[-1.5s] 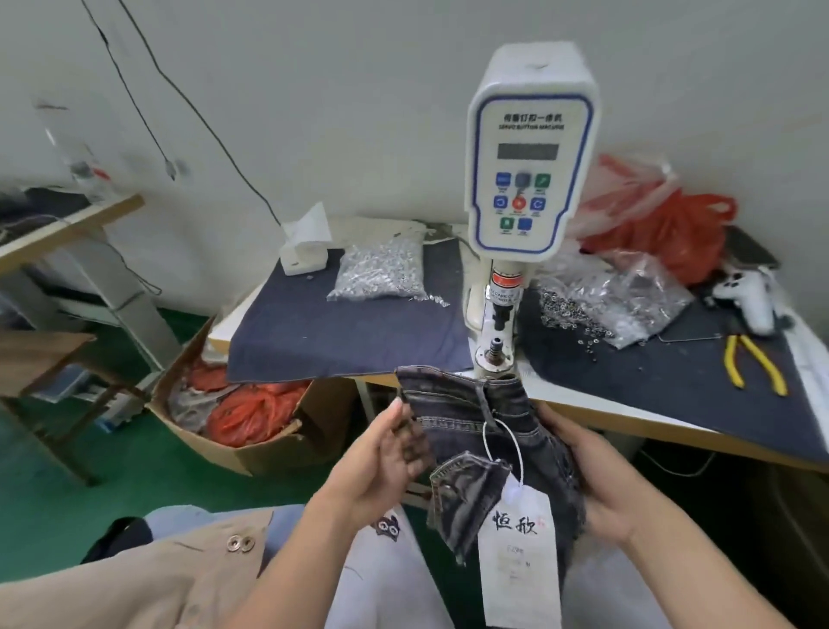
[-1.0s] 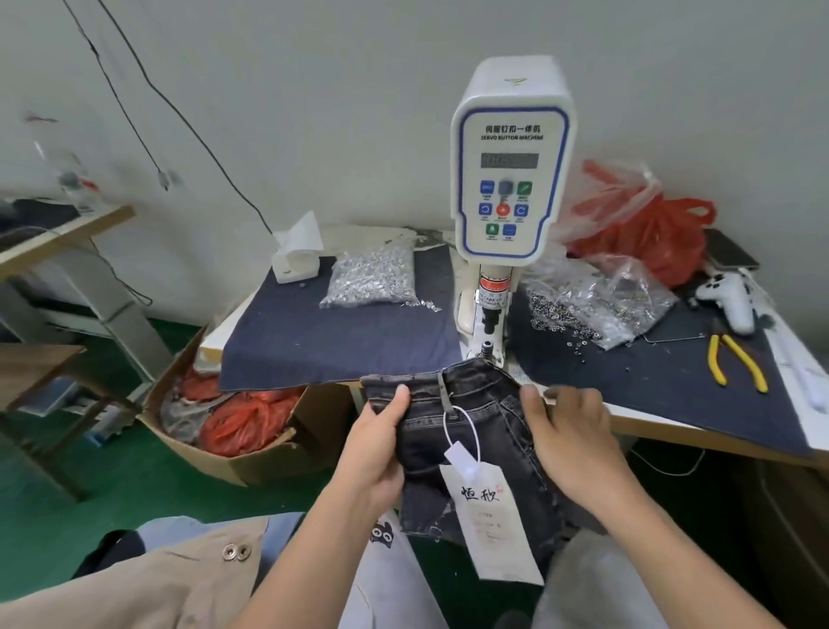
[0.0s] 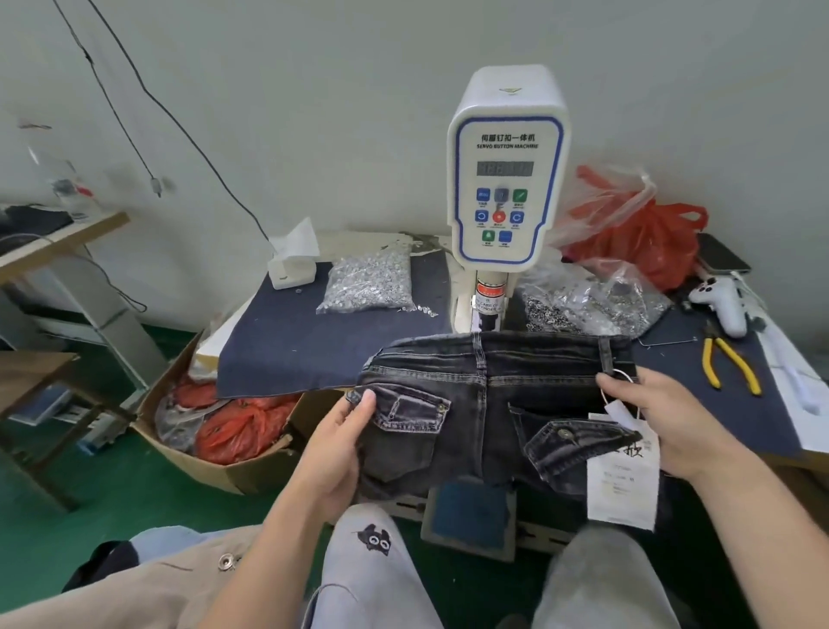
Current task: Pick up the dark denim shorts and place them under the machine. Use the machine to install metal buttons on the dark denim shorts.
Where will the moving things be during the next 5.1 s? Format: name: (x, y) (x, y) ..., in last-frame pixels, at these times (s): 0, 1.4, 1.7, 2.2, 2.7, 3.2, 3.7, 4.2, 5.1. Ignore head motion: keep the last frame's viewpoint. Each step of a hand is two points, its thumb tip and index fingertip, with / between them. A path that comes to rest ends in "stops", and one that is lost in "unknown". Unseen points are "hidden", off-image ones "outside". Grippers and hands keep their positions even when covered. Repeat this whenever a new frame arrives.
dark denim shorts: (490, 412) (457, 468) (520, 489) (535, 478) (488, 459) (483, 435) (451, 294) (471, 305) (464, 339)
left hand: (378, 387)/(388, 382) (440, 418)/(441, 400) (451, 453)/(487, 415) (456, 412)/(456, 435) (425, 385)/(428, 411) (447, 409)/(463, 406) (390, 301)/(417, 328) (418, 315)/(417, 323) (401, 314)/(398, 308)
right hand: (597, 377)/(578, 376) (485, 408)/(487, 401) (490, 404)/(489, 414) (548, 410)/(536, 407) (527, 423)/(520, 413) (548, 392)/(536, 395) (551, 328)/(566, 331) (569, 317)/(572, 327) (564, 328)/(566, 324)

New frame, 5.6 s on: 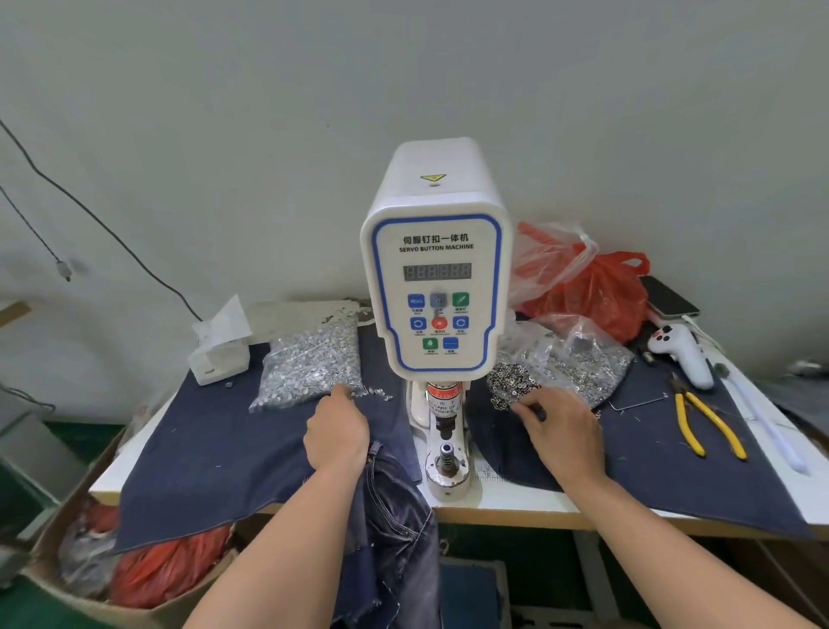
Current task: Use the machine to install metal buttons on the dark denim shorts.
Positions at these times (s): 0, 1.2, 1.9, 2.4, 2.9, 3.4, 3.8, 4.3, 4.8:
dark denim shorts: (391, 538) (391, 538) (391, 538) (391, 538) (439, 624) outside outside outside outside
left hand: (343, 403)/(349, 403) (429, 441)/(430, 437) (447, 441)/(447, 447) (450, 442)/(450, 442) (394, 435)/(406, 441) (368, 430)/(380, 447) (409, 513)/(402, 493) (384, 500)/(405, 464) (387, 515)/(412, 470)
right hand: (516, 405)/(523, 407) (449, 435)/(444, 446) (520, 425)/(504, 438) (518, 428)/(501, 444) (457, 548)/(460, 538) (470, 543)/(483, 496) (479, 538)/(473, 516) (444, 549)/(453, 536) (510, 482)/(501, 482)

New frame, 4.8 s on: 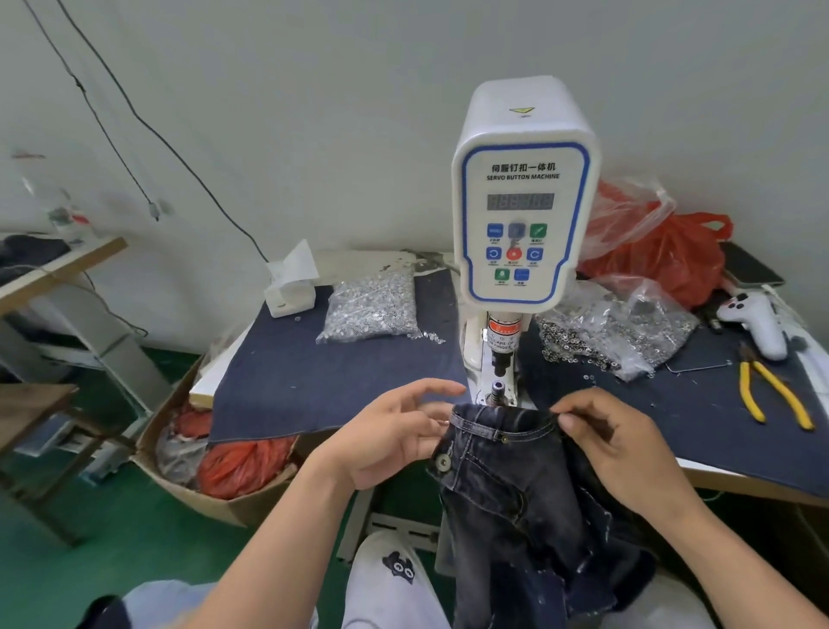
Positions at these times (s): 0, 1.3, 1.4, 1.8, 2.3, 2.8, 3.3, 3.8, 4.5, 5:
dark denim shorts: (525, 519) (506, 520) (523, 509) (533, 462) (527, 456) (529, 460) (523, 461) stops
left hand: (445, 430)/(469, 397) (486, 461)/(468, 465) (483, 441)/(476, 444) (484, 375)/(495, 383) (487, 368)/(498, 376) (487, 363)/(494, 377) (479, 371)/(484, 379) stops
right hand: (560, 417)/(553, 413) (535, 459)/(508, 448) (537, 439)/(521, 438) (543, 383)/(533, 398) (535, 375)/(550, 404) (532, 370)/(555, 402) (529, 379)/(565, 400) (531, 382)/(543, 404) (532, 381)/(549, 401) (532, 380)/(538, 407)

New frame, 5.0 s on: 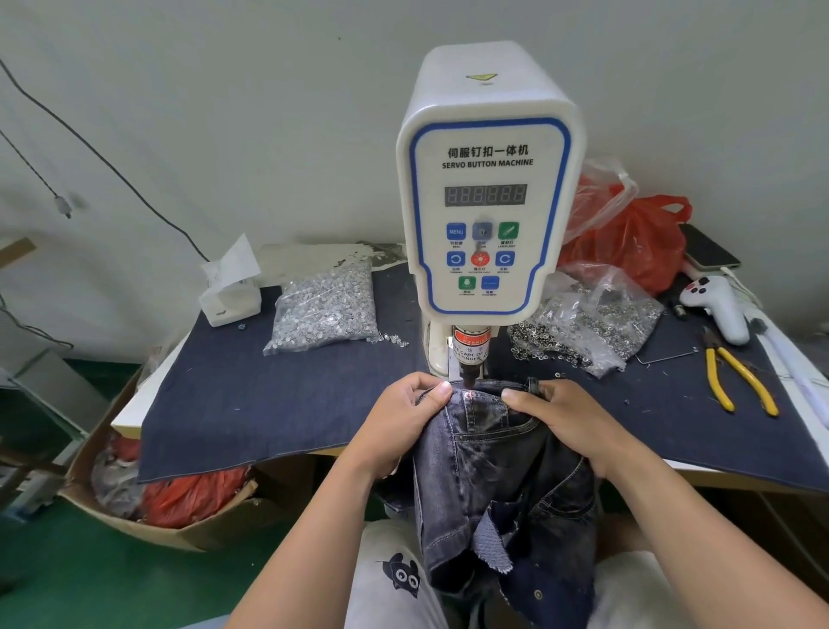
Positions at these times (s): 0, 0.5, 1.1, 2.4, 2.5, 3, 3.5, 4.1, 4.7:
dark denim shorts: (501, 495) (499, 497) (429, 514) (442, 539) stops
small metal button: hidden hidden hidden hidden hidden (541, 351) (483, 383) (473, 381) hidden
left hand: (449, 382)/(451, 390) (450, 393)/(450, 383) (385, 417)/(388, 406) (360, 339)/(367, 332) (361, 344)/(367, 336) (386, 379)/(383, 373) (423, 398)/(427, 395) (438, 399)/(437, 396) (464, 388)/(465, 384)
right hand: (503, 389)/(510, 414) (493, 380)/(478, 394) (552, 349)/(554, 365) (568, 364)/(567, 367) (566, 366)/(565, 366) (547, 354)/(538, 353) (480, 385)/(483, 394) (467, 383)/(464, 396) (546, 367)/(525, 375)

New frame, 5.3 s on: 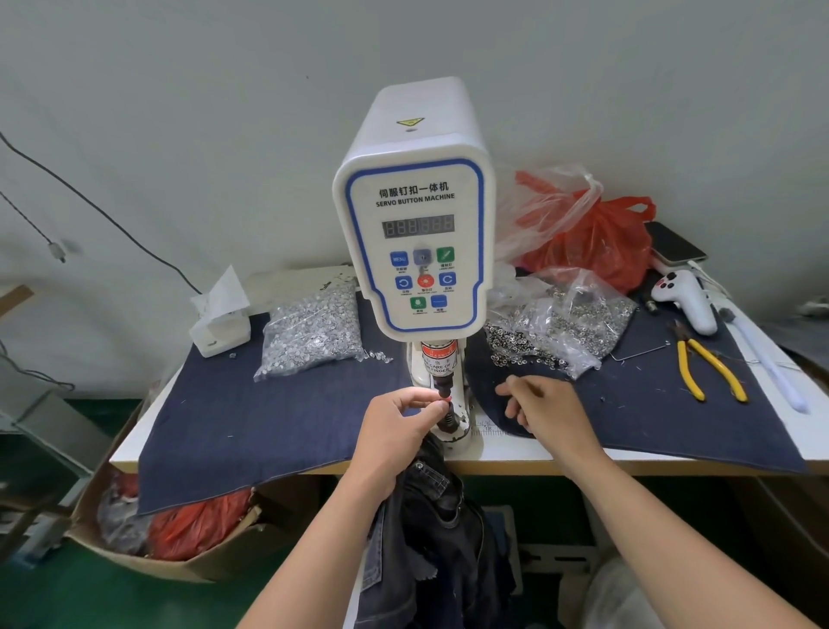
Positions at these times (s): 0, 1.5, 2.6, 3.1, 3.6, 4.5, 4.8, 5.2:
dark denim shorts: (430, 545) (488, 536) (484, 488) (477, 491) stops
left hand: (445, 401)/(449, 400) (425, 431)/(447, 445) (419, 376)/(398, 414) stops
right hand: (513, 374)/(496, 390) (475, 464)/(472, 455) (477, 395)/(497, 414) (468, 390)/(492, 421) (469, 395)/(492, 420) stops

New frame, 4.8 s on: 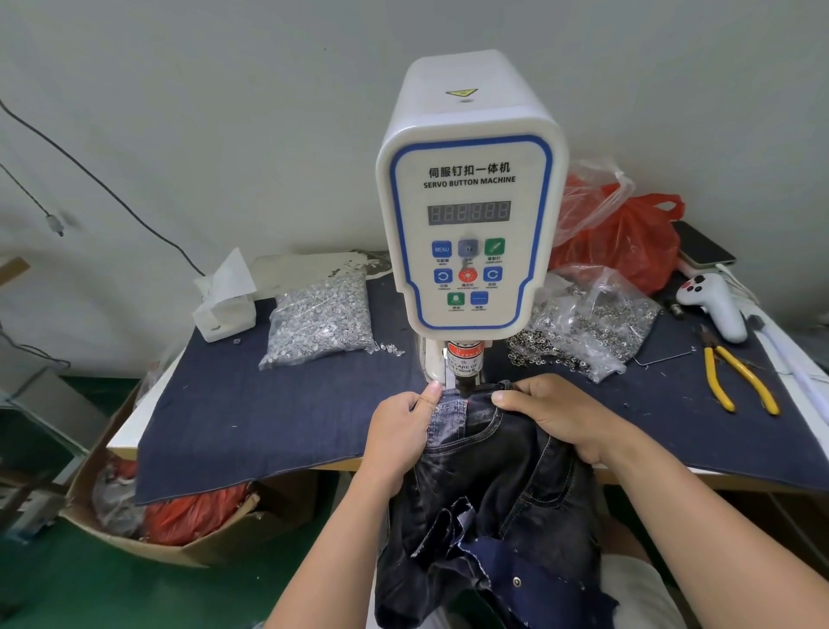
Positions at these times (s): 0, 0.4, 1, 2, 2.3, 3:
dark denim shorts: (490, 499) (490, 500) (487, 508) (504, 550) (462, 535) (464, 513)
small metal button: hidden hidden (434, 417) (411, 504) hidden hidden
small metal button: hidden (467, 404) (464, 414) (449, 492) hidden hidden
left hand: (435, 378)/(408, 416) (435, 379)/(408, 417) (434, 384)/(429, 431) (446, 453)/(405, 487) (387, 453)/(375, 433) (415, 466)/(432, 456)
right hand: (490, 397)/(508, 422) (492, 400)/(504, 422) (490, 409)/(500, 427) (498, 433)/(498, 441) (510, 500)/(525, 492) (497, 529)/(498, 491)

